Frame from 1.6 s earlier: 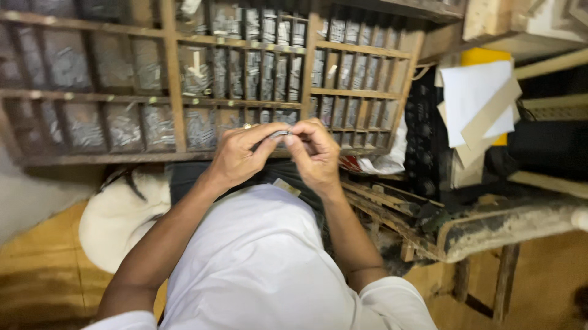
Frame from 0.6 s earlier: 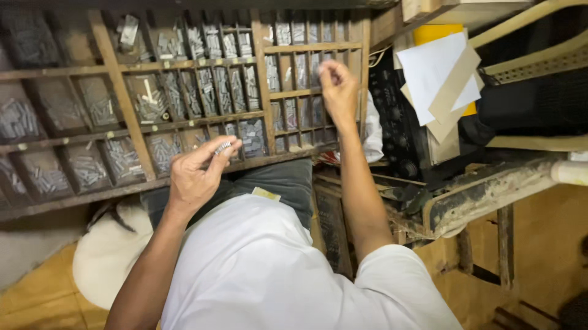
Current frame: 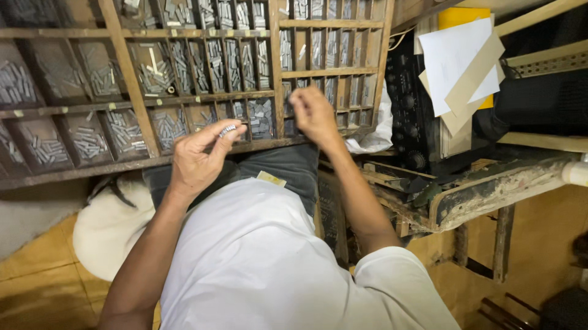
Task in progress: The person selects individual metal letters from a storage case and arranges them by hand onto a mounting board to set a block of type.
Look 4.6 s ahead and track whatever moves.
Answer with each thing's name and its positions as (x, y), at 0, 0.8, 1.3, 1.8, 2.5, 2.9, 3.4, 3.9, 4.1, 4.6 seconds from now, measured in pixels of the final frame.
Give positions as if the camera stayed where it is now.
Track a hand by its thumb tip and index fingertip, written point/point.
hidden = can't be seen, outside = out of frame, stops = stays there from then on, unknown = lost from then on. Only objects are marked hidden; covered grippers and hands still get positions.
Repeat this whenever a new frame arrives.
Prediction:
small row of metal type letters: (228, 130) (234, 133) (237, 134) (240, 124) (241, 126) (248, 126) (244, 126) (246, 124) (251, 123) (253, 127)
left hand: (235, 131)/(240, 122) (239, 135)/(244, 126) (243, 135)/(248, 126) (242, 131)/(248, 121) (239, 125)/(248, 112) (248, 128)/(257, 116) (251, 130)/(256, 119) (253, 128)/(258, 116) stops
right hand: (293, 100)/(292, 100) (292, 109)/(291, 111) (330, 90)/(338, 81) (370, 11)/(370, 2) (247, 128)/(247, 116) (260, 125)/(262, 119) (346, 106)/(351, 101) (343, 50)/(339, 50) (340, 17)/(341, 7) (259, 132)/(260, 118)

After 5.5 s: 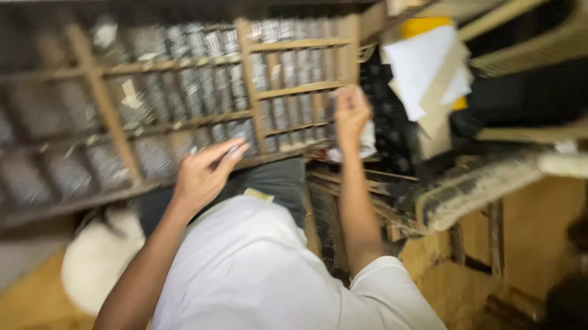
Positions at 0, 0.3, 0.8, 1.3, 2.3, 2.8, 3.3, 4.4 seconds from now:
small row of metal type letters: (234, 149) (233, 151) (236, 156) (226, 154) (146, 193) (156, 156) (187, 161) hidden
left hand: (240, 153)/(243, 140) (236, 152)/(242, 139) (235, 157)/(243, 141) (237, 157)/(240, 144) (157, 194)/(161, 176) (158, 161)/(163, 142) (186, 162)/(195, 139) (205, 158)/(213, 143)
right hand: (341, 92)/(337, 92) (330, 75)/(332, 70) (237, 159)/(237, 150) (302, 128)/(301, 125) outside (167, 152)/(161, 142) (189, 164)/(187, 154) (340, 65)/(341, 62)

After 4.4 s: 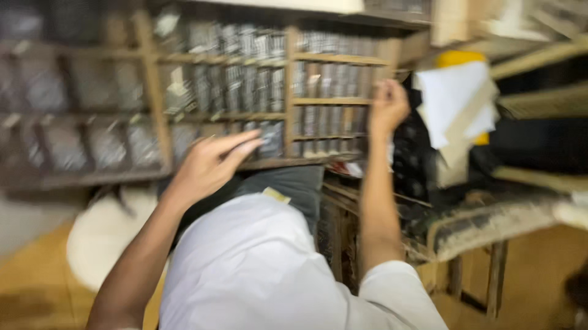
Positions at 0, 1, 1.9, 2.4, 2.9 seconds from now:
left hand: (250, 146)/(260, 133) (249, 152)/(263, 137) (244, 145)/(257, 132) (154, 61)/(152, 68) outside
right hand: (382, 82)/(384, 80) (320, 105)/(320, 105) (242, 149)/(242, 135) (249, 139)/(244, 131) outside

